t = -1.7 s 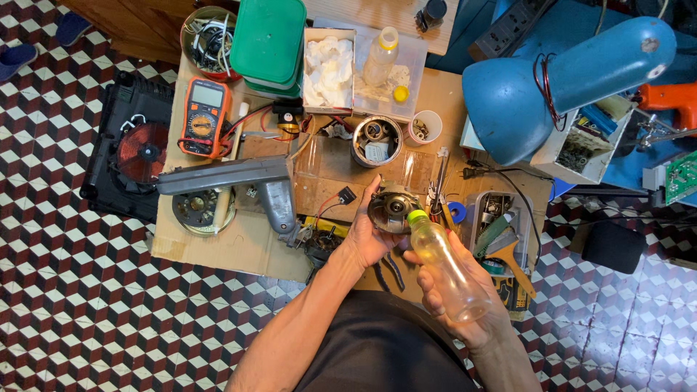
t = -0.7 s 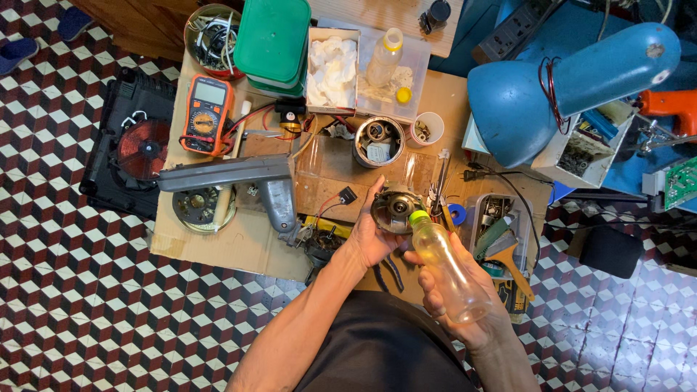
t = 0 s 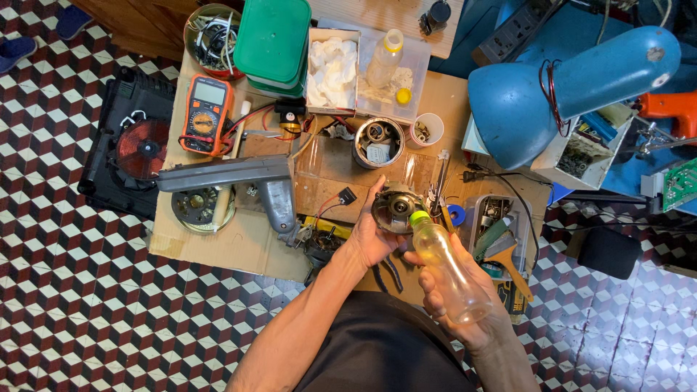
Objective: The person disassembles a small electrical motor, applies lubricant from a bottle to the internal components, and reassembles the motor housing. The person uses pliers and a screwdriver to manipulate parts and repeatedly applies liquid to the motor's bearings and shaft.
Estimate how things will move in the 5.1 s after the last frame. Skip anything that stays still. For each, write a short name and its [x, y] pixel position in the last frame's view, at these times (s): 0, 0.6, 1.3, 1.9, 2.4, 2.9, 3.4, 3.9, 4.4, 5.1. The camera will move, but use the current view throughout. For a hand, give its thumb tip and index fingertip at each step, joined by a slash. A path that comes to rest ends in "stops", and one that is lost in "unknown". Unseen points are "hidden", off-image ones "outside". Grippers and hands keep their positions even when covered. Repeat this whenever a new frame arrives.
right hand: [461, 239]/[410, 253] [460, 240]/[410, 249] [462, 242]/[422, 238] [462, 243]/[429, 230] [461, 243]/[427, 230] [459, 243]/[423, 235] [459, 243]/[423, 233] [459, 243]/[421, 235] [456, 244]/[412, 248] [454, 242]/[413, 241]

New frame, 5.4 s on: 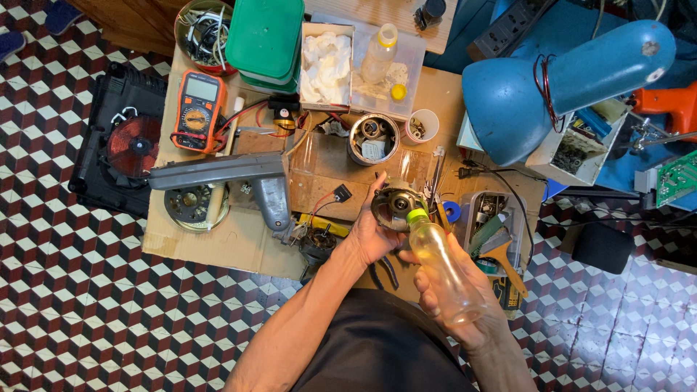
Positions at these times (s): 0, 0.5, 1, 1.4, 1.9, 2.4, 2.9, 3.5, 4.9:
clear oil bottle with green cap: [444, 269] [447, 269] [442, 271] [443, 270] [455, 272] [443, 276] [443, 277] [441, 277] [461, 324]
metal motor end cover with gearbox: [399, 207] [398, 208] [399, 208] [398, 206] [404, 207] [403, 205] [404, 203] [402, 204] [434, 202]
left hand: [381, 174]/[409, 188] [379, 175]/[407, 189] [381, 173]/[407, 188] [380, 173]/[406, 186] [385, 173]/[410, 190] [382, 174]/[412, 193] [378, 171]/[410, 191] [379, 169]/[412, 190] [442, 197]/[429, 193]
right hand: [457, 239]/[418, 231] [460, 242]/[407, 253] [450, 246]/[423, 227] [455, 238]/[405, 245] [468, 246]/[419, 253] [454, 248]/[414, 251] [455, 246]/[418, 242] [454, 250]/[419, 240] [487, 317]/[450, 302]

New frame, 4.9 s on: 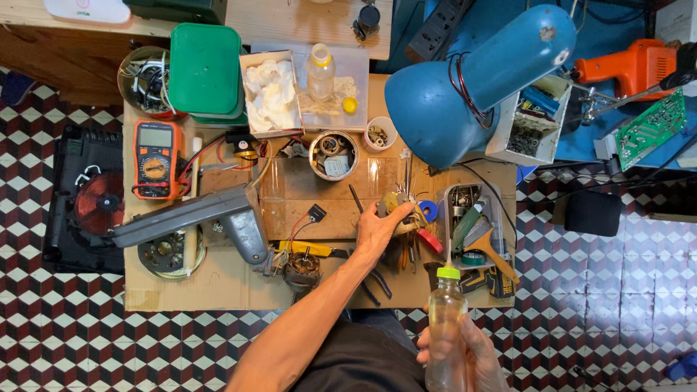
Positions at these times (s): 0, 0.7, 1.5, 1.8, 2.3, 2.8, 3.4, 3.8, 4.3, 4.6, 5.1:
clear oil bottle with green cap: [446, 330] [445, 340] [389, 329] [400, 342] [428, 356] [397, 343] [360, 369] [353, 368] [358, 322] [359, 296] [337, 302]
metal motor end cover with gearbox: [401, 211] [365, 203] [361, 208] stops
fan motor with grey plastic neck: [301, 269] [301, 269] [301, 269] [285, 287] [290, 285] [290, 284] [281, 294] [263, 284] [244, 264] [232, 244] [239, 230]
left hand: [407, 206]/[396, 203] [350, 176]/[348, 177] [237, 312]/[234, 305] [308, 297]/[277, 290] [300, 275]/[289, 273] [301, 274]/[292, 264] [282, 277]/[293, 275] [243, 266]/[270, 259] [209, 253]/[245, 232] [187, 231]/[237, 216] [201, 214]/[244, 205]
right hand: [470, 318]/[433, 308] [464, 327]/[433, 318] [403, 299]/[384, 299] [409, 307]/[396, 307] [433, 325]/[420, 324] [398, 341]/[401, 304] [364, 364]/[379, 331] [352, 365]/[370, 331] [353, 329]/[365, 288] [352, 307]/[361, 264] [330, 312]/[343, 269]

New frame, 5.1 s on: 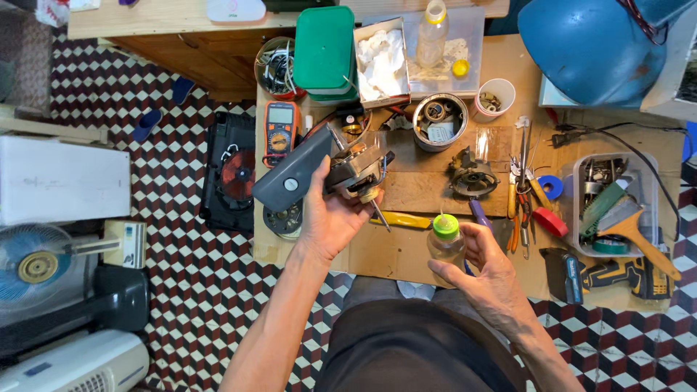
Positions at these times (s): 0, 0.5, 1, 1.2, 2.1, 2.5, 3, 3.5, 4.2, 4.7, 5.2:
clear oil bottle with green cap: [445, 250] [390, 284] [374, 285] [374, 282] [469, 241] [498, 158] [484, 144] [491, 140] stops
fan motor with grey plastic neck: [355, 172] [357, 171] [354, 176] [359, 176] [340, 183] [328, 201] [328, 222] [324, 215] [326, 214] [327, 216] [329, 220]
left hand: [322, 162]/[356, 160] [335, 158]/[364, 168] [342, 162]/[371, 175] [346, 163]/[375, 178] [321, 170]/[350, 180] [303, 194]/[332, 189] [304, 230]/[331, 209] [294, 222]/[324, 200] [295, 216]/[324, 194] [297, 216]/[325, 195] [309, 224]/[333, 205]
right hand: [435, 266]/[449, 228] [377, 292]/[406, 263] [363, 292]/[395, 269] [365, 288]/[397, 266] [454, 248]/[485, 234] [486, 165]/[521, 147] [481, 158]/[516, 123] [369, 258]/[367, 262] [360, 255]/[375, 253] [365, 254]/[367, 254] [476, 180]/[481, 189]

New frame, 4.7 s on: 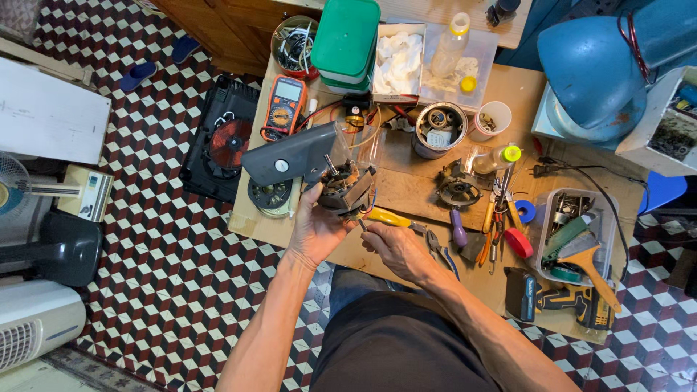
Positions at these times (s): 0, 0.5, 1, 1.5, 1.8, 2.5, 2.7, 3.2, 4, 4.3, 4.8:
metal motor end cover with gearbox: [457, 187] [457, 187] [446, 184] [449, 197] [409, 162] [358, 179] [359, 187] [367, 176] [371, 170] [372, 171] [363, 173]
fan motor with grey plastic neck: [346, 191] [346, 197] [360, 212] [360, 217] [358, 220] [358, 225] [360, 230] [364, 229] [364, 222] stops
left hand: [316, 187]/[341, 175] [322, 198]/[343, 187] [339, 214]/[359, 207] [339, 216]/[357, 207] [339, 219]/[360, 214] [342, 218]/[367, 213] [343, 219]/[368, 213] [350, 217]/[376, 216] [349, 205]/[376, 214] [347, 207]/[376, 214] [346, 216]/[374, 214]
right hand: [366, 237]/[366, 238] [472, 190]/[472, 200] [449, 170]/[470, 190] [466, 178]/[455, 188] [431, 157]/[412, 159] [365, 199]/[367, 170] [366, 208]/[370, 175] [376, 191]/[373, 167] [385, 170]/[378, 159] [384, 176]/[379, 160] [357, 191]/[380, 161]

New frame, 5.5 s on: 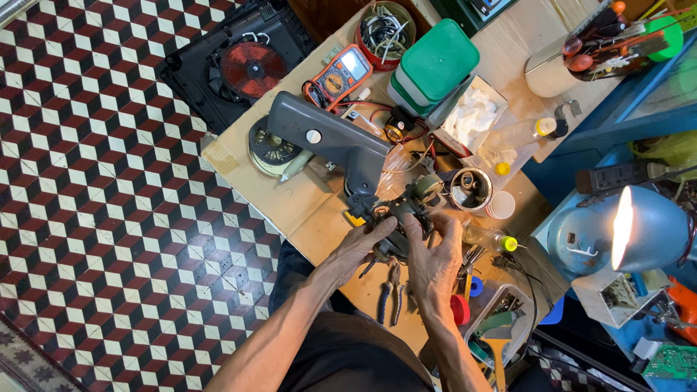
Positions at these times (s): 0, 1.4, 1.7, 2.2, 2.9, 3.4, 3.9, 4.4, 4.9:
metal motor end cover with gearbox: [416, 207] [410, 217] [408, 218] [410, 218] [407, 220] [408, 221] [407, 220] stops
fan motor with grey plastic neck: [392, 233] [391, 243] [385, 242] [388, 242] [389, 241] [389, 244] [387, 240] [387, 243] [380, 241]
left hand: [391, 222]/[396, 234] [369, 213]/[391, 227] [362, 211]/[386, 228] [366, 213]/[386, 229] [368, 214]/[382, 231] [368, 216]/[380, 234] [365, 211]/[377, 238] [367, 214]/[377, 238] [371, 209]/[377, 241]
right hand: [409, 221]/[430, 220] [407, 222]/[413, 219] [402, 224]/[410, 213] [404, 210]/[408, 203] [399, 207]/[404, 205] [396, 212]/[414, 206] [396, 213]/[410, 211] [393, 211]/[407, 214] [391, 217]/[397, 198]

